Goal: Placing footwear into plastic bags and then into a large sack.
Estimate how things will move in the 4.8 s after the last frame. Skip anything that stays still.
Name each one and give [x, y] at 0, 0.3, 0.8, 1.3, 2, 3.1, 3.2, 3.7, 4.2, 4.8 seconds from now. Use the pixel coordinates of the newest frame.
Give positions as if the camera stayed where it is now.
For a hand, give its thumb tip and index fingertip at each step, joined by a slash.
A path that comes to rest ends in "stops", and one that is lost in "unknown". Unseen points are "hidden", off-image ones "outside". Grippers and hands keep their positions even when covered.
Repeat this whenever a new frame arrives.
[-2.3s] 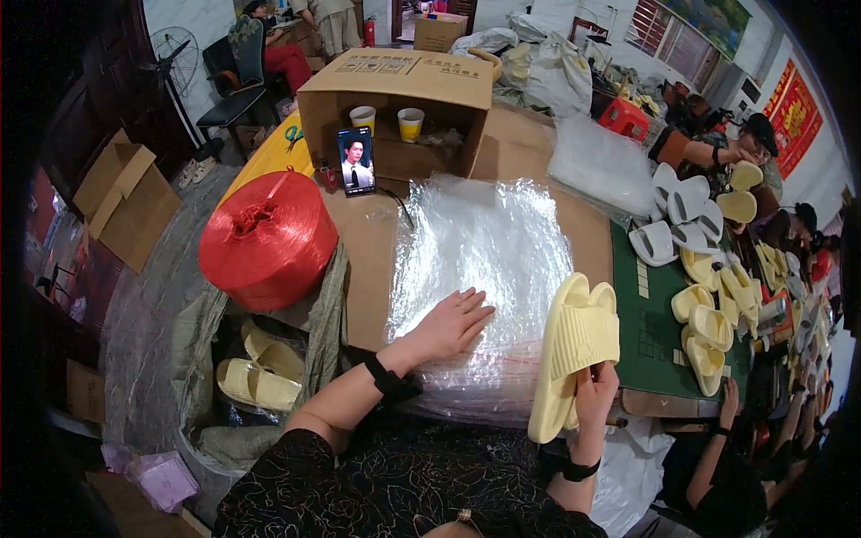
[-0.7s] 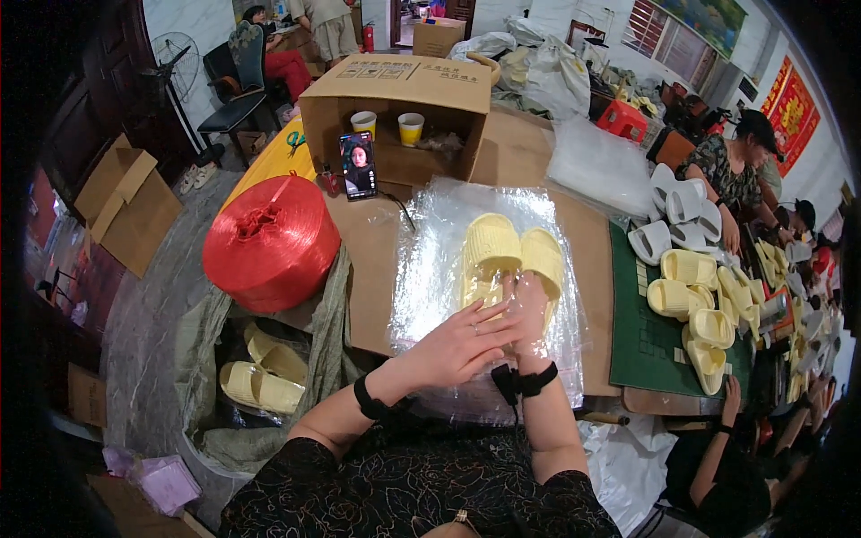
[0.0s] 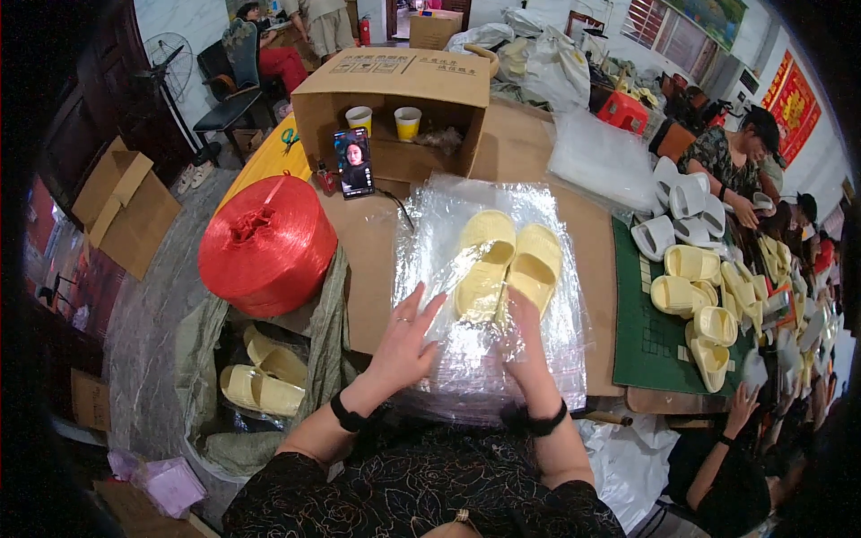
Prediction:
pair of yellow slippers: [509, 269] [503, 279] [503, 279] [503, 279] [504, 288] [508, 286] [506, 286] [504, 287] [512, 286] [547, 283]
clear plastic bag: [495, 285] [493, 289] [491, 290] [492, 292] [499, 282] [502, 279] [501, 279] [501, 279] [510, 278] [544, 273]
left hand: [432, 343]/[444, 300] [419, 349]/[421, 314] [411, 358]/[418, 342] [394, 365]/[415, 349] [425, 319]/[414, 332] [469, 352]/[480, 320] [464, 342]/[465, 306] [456, 334]/[431, 295] [479, 311]/[464, 294] [479, 324]/[485, 288]
right hand: [486, 324]/[507, 291] [550, 386]/[549, 368] [549, 383]/[538, 368] [560, 379]/[556, 372] [567, 329]/[572, 346] [524, 330]/[544, 316] [523, 328]/[544, 316] [520, 328]/[543, 315] [524, 328]/[547, 315] [547, 341]/[555, 325]

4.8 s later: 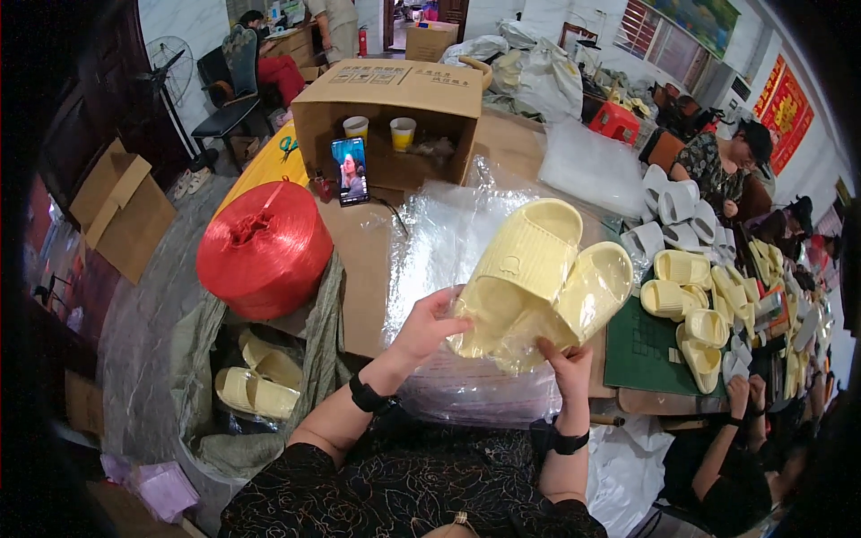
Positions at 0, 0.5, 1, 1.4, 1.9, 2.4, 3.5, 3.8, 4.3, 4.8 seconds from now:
pair of yellow slippers: [538, 285] [510, 285] [149, 312] [259, 392] [256, 373] [262, 377] stops
clear plastic bag: [535, 276] [514, 281] [147, 313] [261, 391] [258, 372] [265, 377] stops
yellow slipper: [698, 359] [698, 359] [698, 359] [698, 359] [698, 359] [698, 359] [706, 367] [699, 363] [624, 320] [574, 318]
yellow slipper: [706, 327] [706, 327] [706, 327] [706, 327] [706, 327] [706, 327] [706, 327] [706, 327] [687, 327] [642, 290]
left hand: [473, 326]/[478, 292] [467, 364]/[468, 334] [204, 356]/[193, 349] [280, 408]/[282, 403] [281, 347]/[290, 348] [379, 350]/[379, 328] [448, 344]/[452, 315] [445, 347]/[450, 318] [453, 344]/[457, 315] [458, 344]/[462, 314]
right hand: [539, 344]/[547, 328] [507, 349]/[521, 325] [512, 330]/[515, 316] [505, 332]/[505, 325] [506, 335]/[506, 328] [492, 346]/[500, 330] [666, 348]/[689, 347] [674, 343]/[681, 342] [595, 347]/[602, 322] [602, 323]/[618, 291]

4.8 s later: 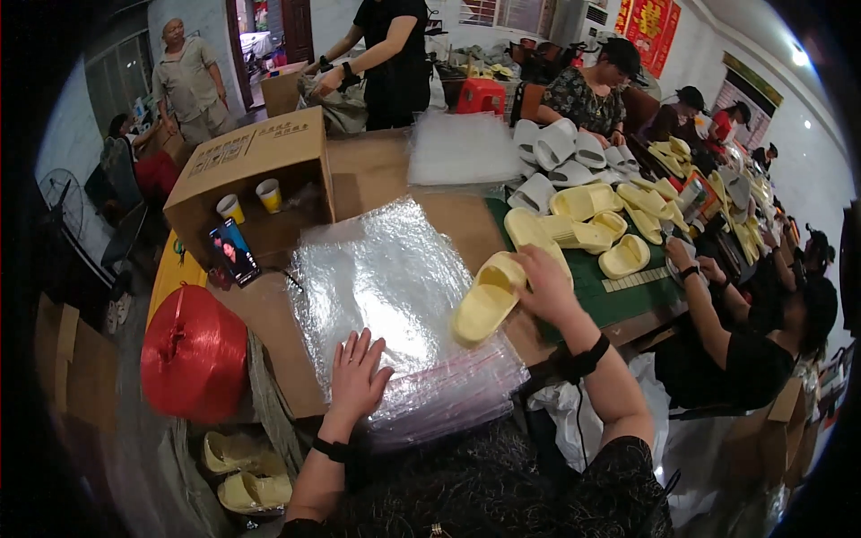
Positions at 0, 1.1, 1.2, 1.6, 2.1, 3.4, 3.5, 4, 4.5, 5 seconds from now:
yellow slipper: [487, 299] [488, 302] [483, 309] [489, 279] [502, 265] [535, 369] [548, 384] [539, 361] [542, 364] [548, 337]
yellow slipper: [537, 245] [467, 232] [457, 240] [457, 240] [467, 242] [511, 301] [525, 315] [506, 348] [508, 351] [494, 356]
right hand: [516, 291]/[518, 255] [496, 260]/[489, 248] [480, 269]/[482, 260] [458, 254]/[485, 266] [481, 240]/[495, 249] [532, 304]/[528, 304] [545, 318]/[539, 318] [526, 351]/[525, 341] [528, 355]/[527, 347] [523, 366]/[528, 348]

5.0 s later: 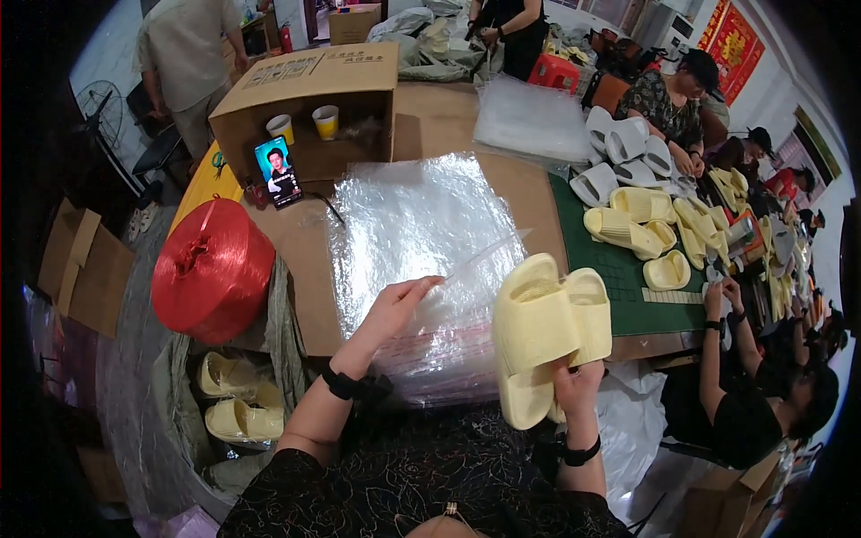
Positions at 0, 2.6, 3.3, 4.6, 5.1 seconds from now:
yellow slipper: [583, 330] [463, 257] [468, 251] [482, 254] [497, 240]
yellow slipper: [533, 336] [411, 244] [415, 243] [406, 255] [397, 261]
clear plastic bag: [430, 256] [440, 270] [443, 261] [444, 250] [451, 244]
left hand: [427, 284]/[439, 283] [370, 329]/[374, 328] [359, 311]/[366, 309] [410, 309]/[405, 290] [435, 328]/[428, 298]
right hand: [554, 353]/[563, 336] [527, 311]/[525, 316] [537, 295]/[530, 295] [497, 329]/[507, 304] [461, 328]/[491, 293]

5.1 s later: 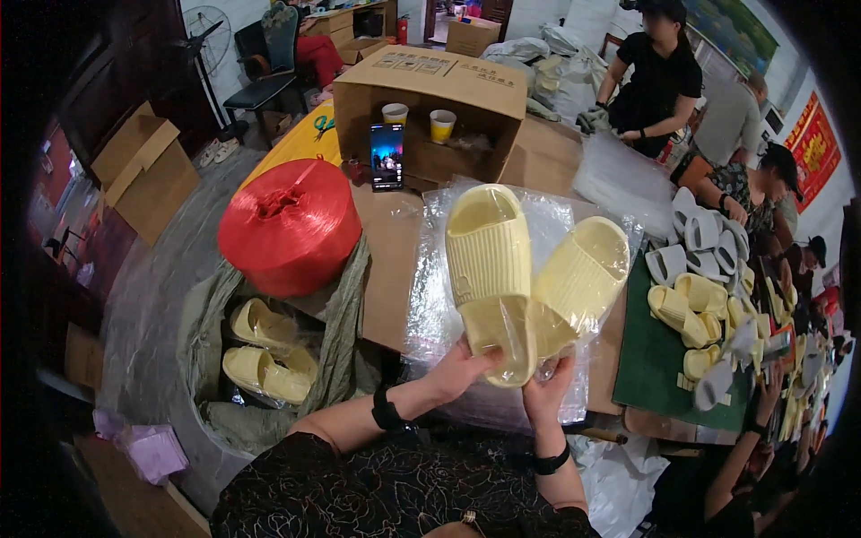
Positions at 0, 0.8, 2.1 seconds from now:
yellow slipper: [576, 289] [279, 338] [267, 334]
yellow slipper: [491, 280] [250, 361] [262, 370]
clear plastic bag: [535, 280] [264, 357] [268, 354]
left hand: [499, 351]/[500, 322] [266, 397]/[254, 383] [321, 387]/[321, 352]
right hand: [520, 358]/[557, 335] [550, 352]/[554, 348] [544, 358]/[549, 355]

